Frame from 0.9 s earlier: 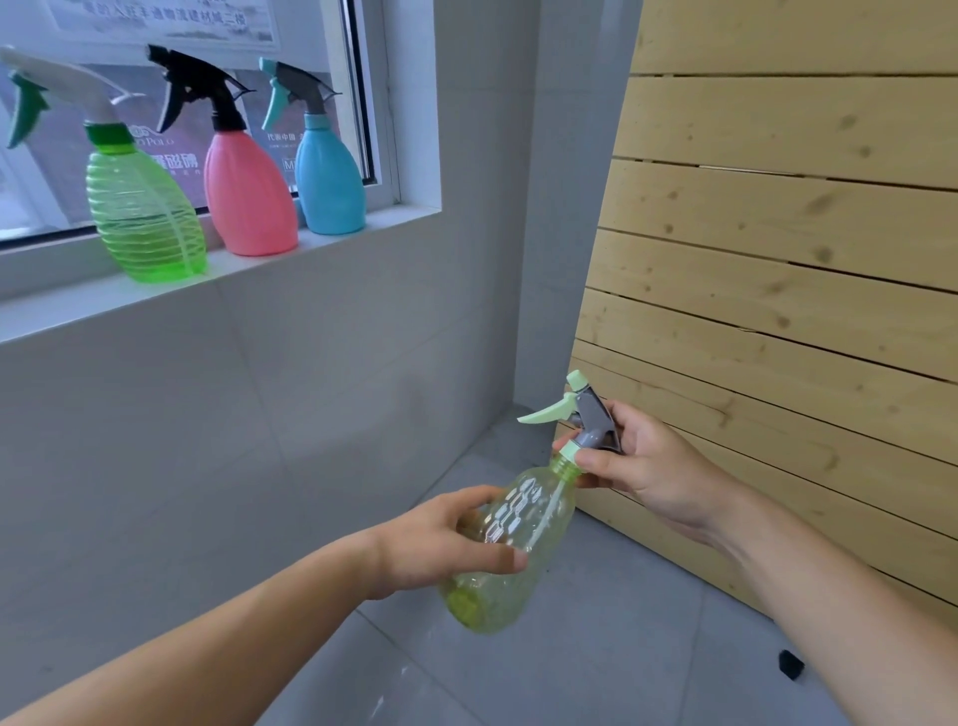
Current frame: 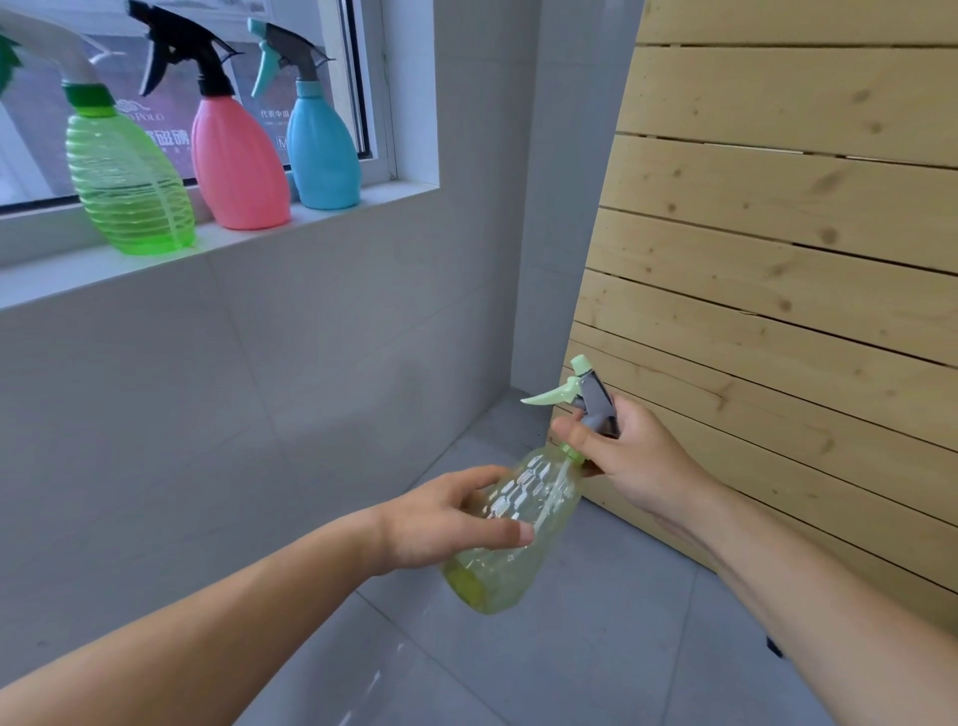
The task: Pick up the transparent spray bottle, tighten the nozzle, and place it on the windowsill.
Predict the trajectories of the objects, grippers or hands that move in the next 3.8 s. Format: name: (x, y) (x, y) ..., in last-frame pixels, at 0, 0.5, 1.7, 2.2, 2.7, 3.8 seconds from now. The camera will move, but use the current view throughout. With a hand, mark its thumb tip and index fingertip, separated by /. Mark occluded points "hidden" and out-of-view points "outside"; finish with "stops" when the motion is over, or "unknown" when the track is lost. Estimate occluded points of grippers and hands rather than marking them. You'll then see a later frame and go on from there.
transparent yellow-green spray bottle: (527, 506) (522, 493) (532, 473) (527, 460) (442, 366) outside
left hand: (533, 532)/(537, 491) (526, 524)/(526, 481) (538, 499)/(537, 487) (544, 493)/(505, 476) (428, 369)/(443, 385) outside
right hand: (553, 423)/(564, 415) (555, 429)/(555, 408) (564, 397)/(543, 387) (557, 396)/(547, 391) (455, 419)/(457, 349) outside

